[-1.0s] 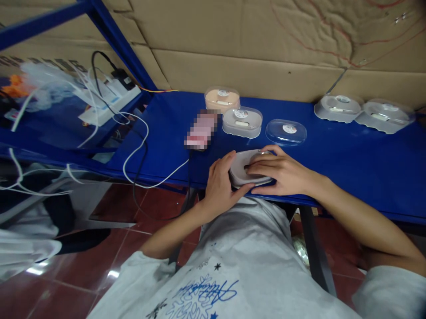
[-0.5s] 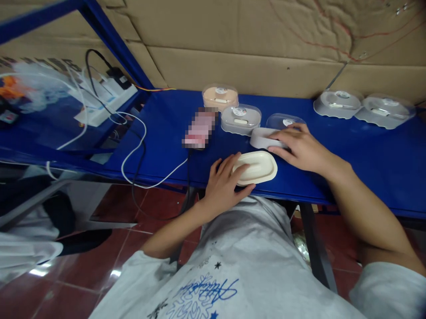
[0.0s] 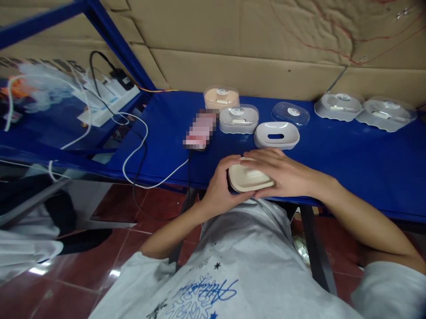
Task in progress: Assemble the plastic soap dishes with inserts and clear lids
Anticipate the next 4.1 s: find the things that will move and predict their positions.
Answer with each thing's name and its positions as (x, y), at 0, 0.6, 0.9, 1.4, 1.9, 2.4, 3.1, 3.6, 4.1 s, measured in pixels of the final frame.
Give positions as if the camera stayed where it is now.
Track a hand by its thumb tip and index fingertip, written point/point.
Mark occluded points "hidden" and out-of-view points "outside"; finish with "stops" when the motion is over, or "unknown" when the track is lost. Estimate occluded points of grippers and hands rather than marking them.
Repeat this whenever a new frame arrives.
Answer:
gray slotted soap dish insert: (277, 136) (277, 136) (275, 134) (244, 160) (244, 157) (243, 158) (246, 160) stops
cream soap dish base: (252, 175) (251, 168) (242, 164) (244, 167) (245, 164) (243, 162) (246, 164) stops
clear lid with sticker: (291, 113) (291, 113) (291, 113) (291, 113) (291, 113) (289, 115) (259, 144) (247, 158) (246, 159)
left hand: (256, 194)/(241, 162) (242, 168)/(242, 160) (228, 158)/(233, 152) (222, 151)/(238, 152) (224, 153)/(233, 149) (222, 153)/(228, 149) (224, 153)/(234, 150) (225, 153)/(239, 151) (228, 156)/(238, 151)
right hand: (256, 195)/(241, 161) (263, 178)/(253, 139) (274, 148)/(269, 131) (250, 179)/(238, 168) (249, 177)/(234, 167) (278, 131)/(279, 114) (260, 163)/(259, 130) (252, 184)/(242, 149) (253, 185)/(242, 150)

